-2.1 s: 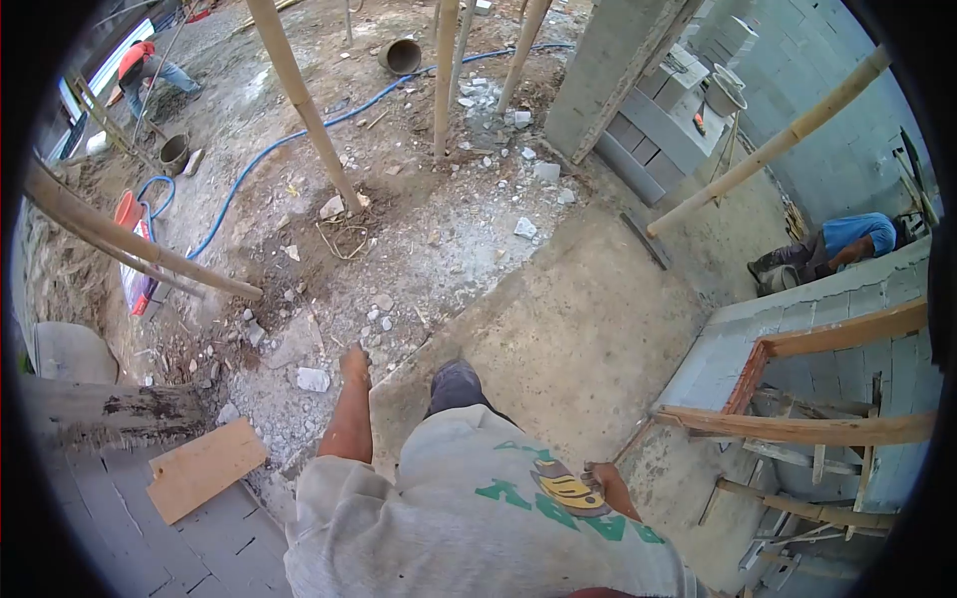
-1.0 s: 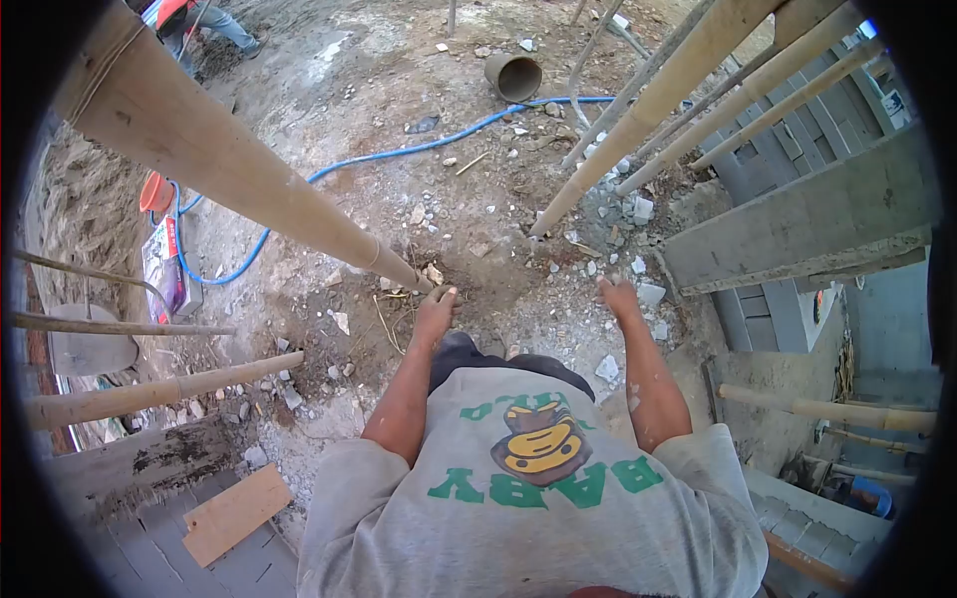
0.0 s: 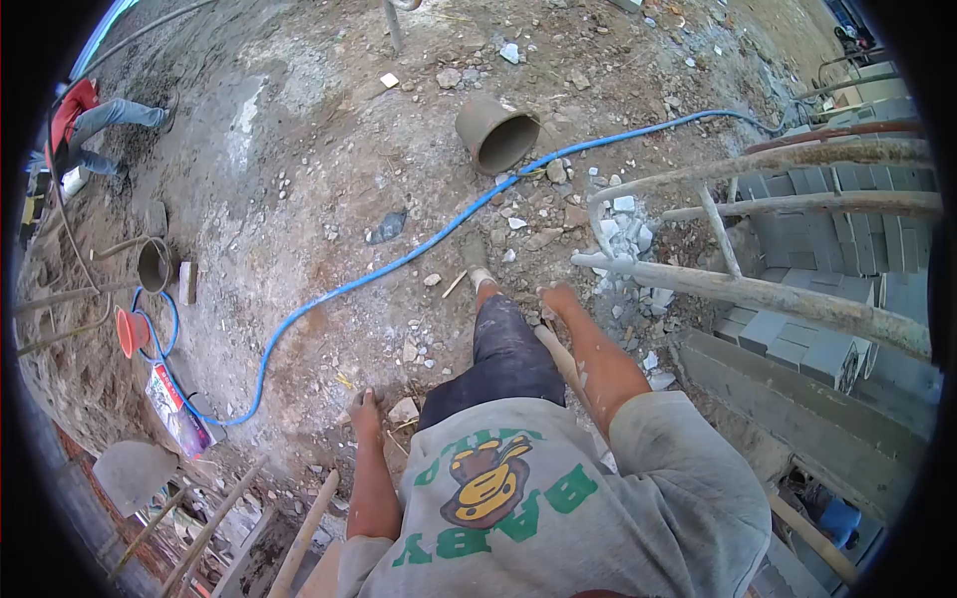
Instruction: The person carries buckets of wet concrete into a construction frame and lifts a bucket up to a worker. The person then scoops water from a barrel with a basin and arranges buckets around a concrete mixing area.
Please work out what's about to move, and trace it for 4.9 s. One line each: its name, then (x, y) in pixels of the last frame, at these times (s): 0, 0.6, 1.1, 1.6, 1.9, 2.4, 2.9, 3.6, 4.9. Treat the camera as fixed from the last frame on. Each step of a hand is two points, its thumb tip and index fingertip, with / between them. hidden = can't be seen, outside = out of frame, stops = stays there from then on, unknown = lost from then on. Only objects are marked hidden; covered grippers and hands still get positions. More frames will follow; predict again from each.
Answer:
grey cement-coated bucket with reddish patches: (496, 135) (496, 135) (481, 134) (478, 109) (447, 91) (388, 84) (277, 90) (158, 158) (130, 188)
grey cement-coated bucket with yellow handle: (154, 265) (154, 265) (154, 265) (154, 265) (154, 265) (154, 265) (154, 265) (154, 265) (140, 250)
left hand: (369, 389)/(373, 387) (433, 203)/(432, 210) (381, 205)/(382, 216) (369, 188)/(368, 197) (330, 181)/(331, 193) (252, 200)/(259, 205) (172, 223)/(178, 224) (139, 238)/(147, 247) (108, 256)/(113, 255)
right hand: (540, 290)/(554, 293) (542, 133)/(552, 131) (533, 155)/(540, 157) (508, 133)/(508, 138) (480, 93)/(479, 96) (442, 51)/(441, 55) (306, 51)/(307, 54) (169, 118)/(172, 118) (149, 161)/(152, 163)

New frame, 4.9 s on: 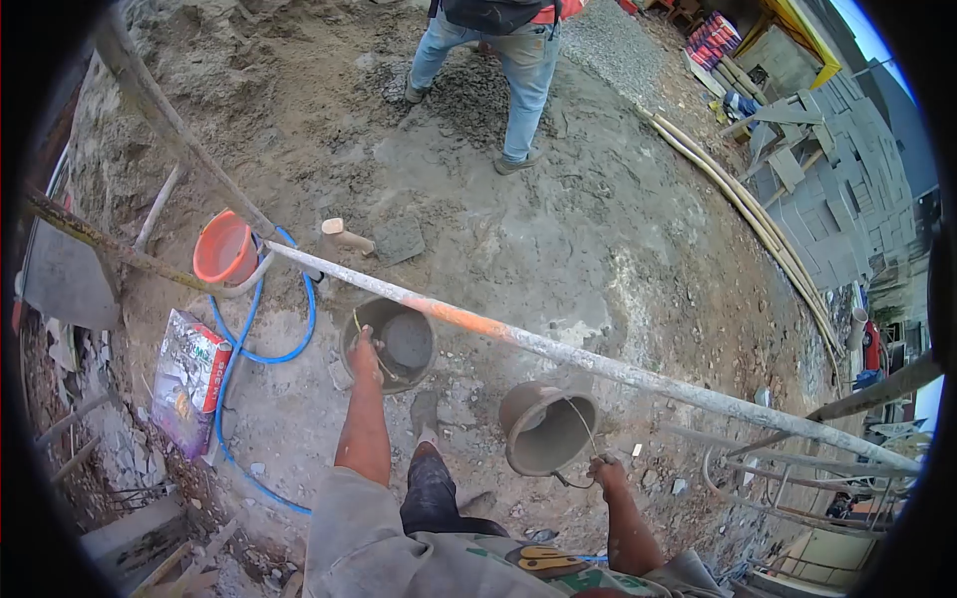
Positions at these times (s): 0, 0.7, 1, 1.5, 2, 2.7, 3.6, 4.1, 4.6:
grey cement-coated bucket with reddish patches: (547, 428) outside outside outside outside (787, 519) (805, 354) (785, 273) (698, 173)
grey cement-coated bucket with yellow handle: (390, 344) (542, 450) (617, 473) (698, 537) (733, 542) (762, 466) (744, 373) (725, 309) (671, 206)
left hand: (368, 327)/(373, 330) (591, 460)/(584, 457) (655, 485)/(646, 482) (721, 548)/(714, 546) (758, 539)/(751, 539) (787, 466)/(783, 465) (775, 369)/(772, 371) (754, 299)/(752, 302) (692, 202)/(690, 206)
right hand: (594, 459)/(592, 461) outside outside outside outside (786, 523)/(783, 523) (811, 352)/(808, 352) (783, 254)/(781, 256) (705, 187)/(703, 188)

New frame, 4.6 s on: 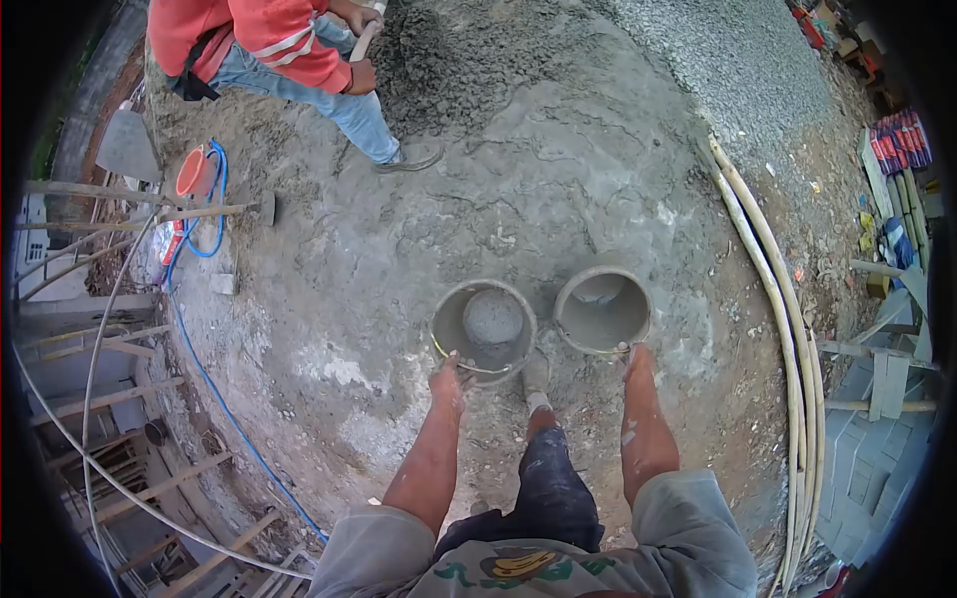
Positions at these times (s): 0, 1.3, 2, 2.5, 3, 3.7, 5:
grey cement-coated bucket with reddish patches: (603, 311) (586, 235) stops
grey cement-coated bucket with yellow handle: (484, 330) (495, 211) stops
left hand: (455, 357)/(460, 359) (305, 377)/(314, 384) (194, 351)/(202, 353) (156, 278)/(163, 280) (137, 209)/(143, 210) (169, 161)/(173, 166) (174, 152)/(174, 155)
right hand: (635, 342)/(630, 342) (502, 234)/(507, 235) (266, 260)/(278, 261) (137, 251)/(145, 249) (134, 178)/(145, 176) (177, 94)/(185, 92) (184, 100)/(191, 99)

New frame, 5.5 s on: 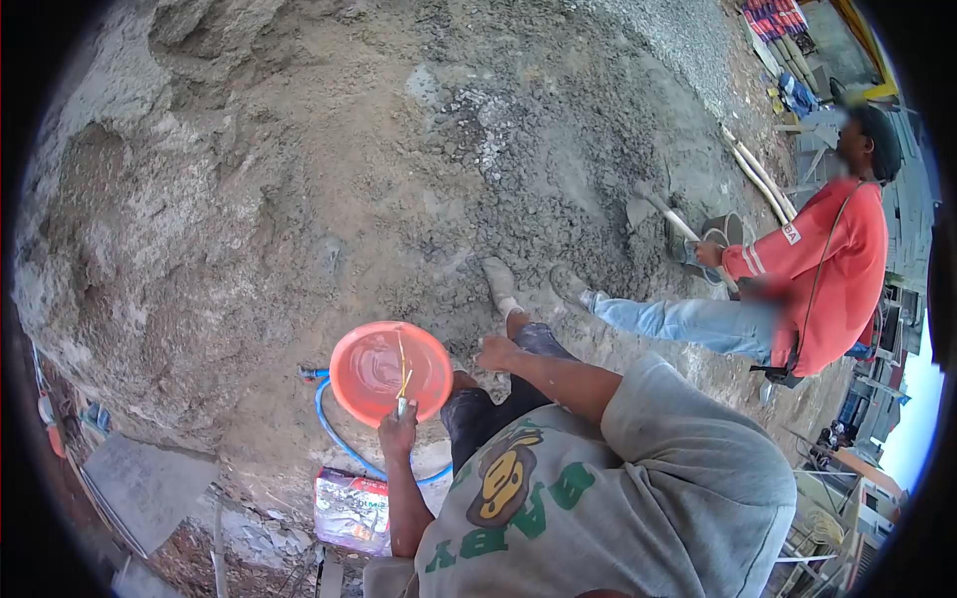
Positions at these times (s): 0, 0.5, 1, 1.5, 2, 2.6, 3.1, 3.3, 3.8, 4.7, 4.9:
orange plastic bucket with yellow handle: (392, 375) (521, 246) (608, 212) (646, 219) (678, 215) (641, 145) (696, 128) (661, 151) (482, 207) (220, 473) (194, 515)
left hand: (410, 402)/(408, 416) (587, 271)/(565, 269) (642, 205)/(630, 198) (667, 198)/(651, 196) (673, 177)/(654, 177) (631, 123)/(610, 124) (644, 99)/(629, 108) (624, 127)/(610, 134) (523, 197)/(508, 205) (223, 497)/(221, 486) (231, 567)/(231, 557)
right hand: (475, 355)/(484, 347) (562, 294)/(558, 293) (629, 236)/(625, 238) (675, 233)/(673, 236) (697, 215)/(699, 221) (651, 142)/(653, 151) (677, 110)/(683, 118) (660, 134)/(664, 142) (545, 180)/(537, 195) (220, 433)/(223, 427) (175, 495)/(174, 491)

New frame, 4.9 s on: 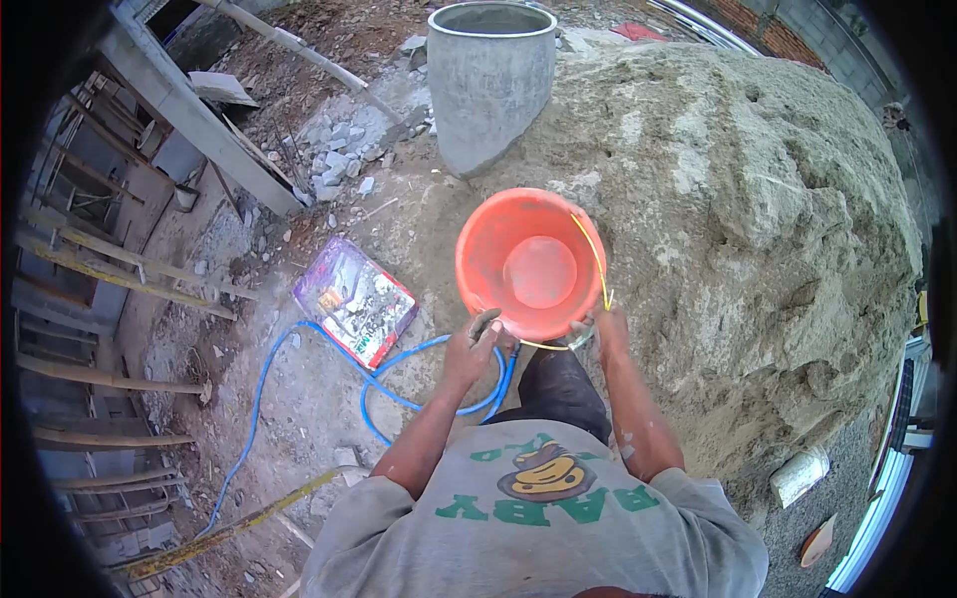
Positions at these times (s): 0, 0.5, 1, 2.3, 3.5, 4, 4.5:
orange plastic bucket with yellow handle: (532, 265) (465, 41) outside (466, 9) outside outside (525, 108)
left hand: (496, 327)/(494, 317) (395, 175)/(400, 183) (392, 107)/(396, 112) (447, 10)/(449, 8) (439, 5)/outside (445, 3)/outside (442, 1)/(436, 4)
right hand: (593, 309)/(589, 299) (543, 43)/(539, 40) outside (480, 0)/(485, 7) outside outside (546, 97)/(553, 121)

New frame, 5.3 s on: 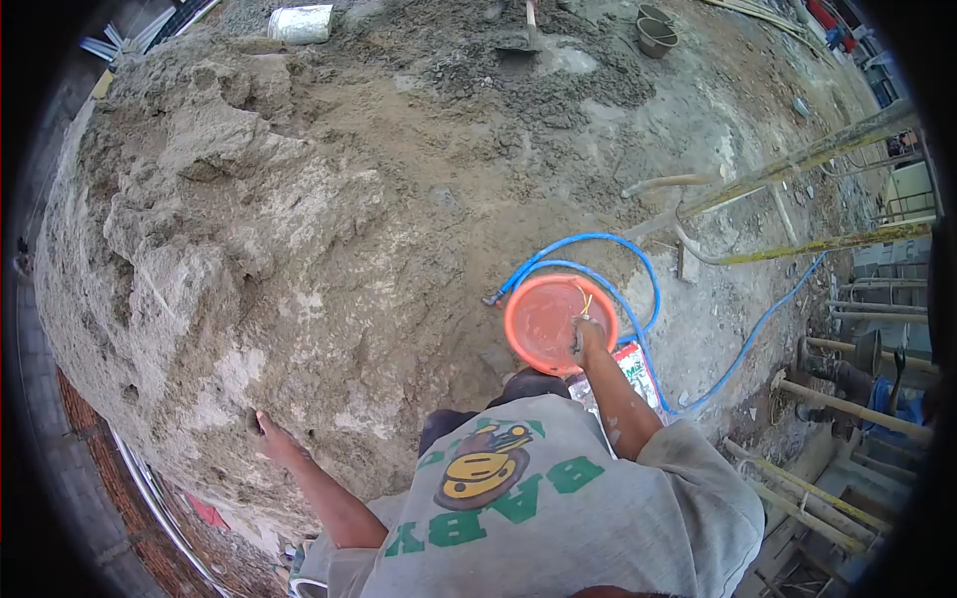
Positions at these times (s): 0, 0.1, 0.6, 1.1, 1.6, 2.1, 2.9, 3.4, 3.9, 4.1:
orange plastic bucket with yellow handle: (561, 324) (576, 319) (606, 292) (619, 190) (668, 91) (708, 92) (752, 123) (753, 98) (713, 59) (685, 59)
left hand: (260, 416)/(254, 412) (265, 367)/(259, 363) (345, 232)/(340, 240) (406, 91)/(403, 97) (483, 51)/(480, 56) (597, 19)/(591, 22) (676, 28)/(671, 32) (659, 28)/(654, 33) (704, 102)/(701, 111) (696, 125)/(694, 131)
right hand: (575, 320)/(576, 322) (593, 316)/(594, 318) (639, 289)/(637, 291) (650, 204)/(648, 204) (693, 98)/(691, 99) (720, 96)/(717, 97) (772, 135)/(771, 133) (766, 101)/(766, 100) (721, 57)/(722, 59) (695, 55)/(696, 57)

